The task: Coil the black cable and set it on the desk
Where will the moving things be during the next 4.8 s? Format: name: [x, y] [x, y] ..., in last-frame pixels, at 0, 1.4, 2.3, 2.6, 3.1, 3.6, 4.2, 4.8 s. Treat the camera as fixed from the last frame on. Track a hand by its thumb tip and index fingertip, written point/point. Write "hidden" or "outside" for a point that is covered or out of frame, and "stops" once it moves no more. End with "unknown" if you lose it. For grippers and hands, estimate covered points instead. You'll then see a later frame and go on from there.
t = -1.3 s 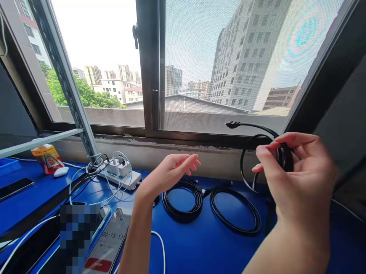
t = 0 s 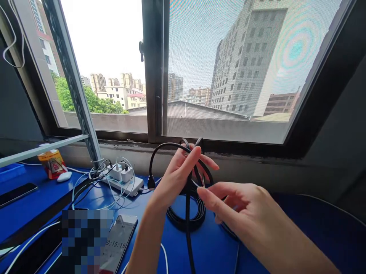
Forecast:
black HDMI cable: [189, 174] [215, 169] [227, 174] [231, 182] [202, 186] [196, 190] [221, 188] [236, 182]
left hand: [203, 146]/[206, 155] [136, 135]/[118, 175] [158, 142]/[163, 174] [194, 154]/[202, 180] [200, 147]/[199, 187] [188, 140]/[185, 192] [170, 136]/[170, 146] [207, 144]/[195, 171]
right hand: [195, 186]/[204, 205] [320, 149]/[319, 142] [280, 148]/[270, 119] [279, 165]/[270, 115] unknown

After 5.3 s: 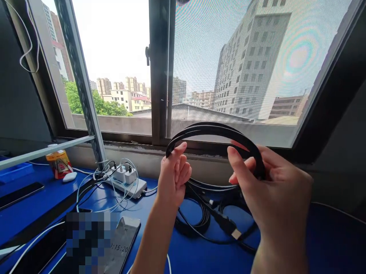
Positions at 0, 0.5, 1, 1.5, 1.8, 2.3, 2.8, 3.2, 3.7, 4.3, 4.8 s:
black HDMI cable: [216, 161] [244, 167] [249, 170] [212, 151] [196, 154] [202, 159] [201, 163] [196, 169] [194, 167] [185, 156] [178, 148]
left hand: [188, 142]/[173, 174] [213, 160]/[212, 176] [232, 179]/[250, 194] [187, 140]/[190, 147] [175, 138]/[180, 145] [190, 141]/[186, 149] [203, 144]/[188, 160] [184, 136]/[176, 166] [185, 139]/[182, 144] [179, 137]/[172, 140] [155, 130]/[149, 153]
right hand: [228, 150]/[226, 148] [253, 152]/[252, 141] [258, 160]/[262, 145] [223, 138]/[223, 136] [201, 146]/[211, 128] [221, 140]/[214, 130] [215, 142]/[212, 142] [202, 147]/[202, 145] [205, 145]/[200, 142] [205, 146]/[200, 143] [198, 145]/[192, 153]

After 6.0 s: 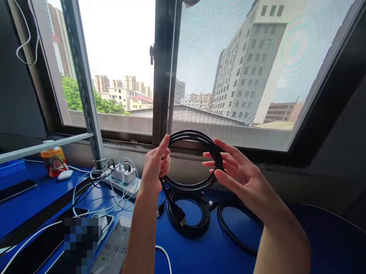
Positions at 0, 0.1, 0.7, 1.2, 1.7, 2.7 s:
black HDMI cable: [192, 160] [190, 163] [179, 171] [197, 176] [207, 168] [190, 192]
left hand: [170, 132]/[163, 159] [177, 137]/[167, 160] [180, 153]/[168, 162] [188, 159]/[182, 167] [190, 160]/[187, 163] [183, 175]/[177, 182]
right hand: [211, 169]/[208, 140] [202, 156]/[204, 138] [192, 152]/[189, 150] [201, 159]/[198, 147] [212, 151]/[205, 143] [197, 177]/[195, 172]

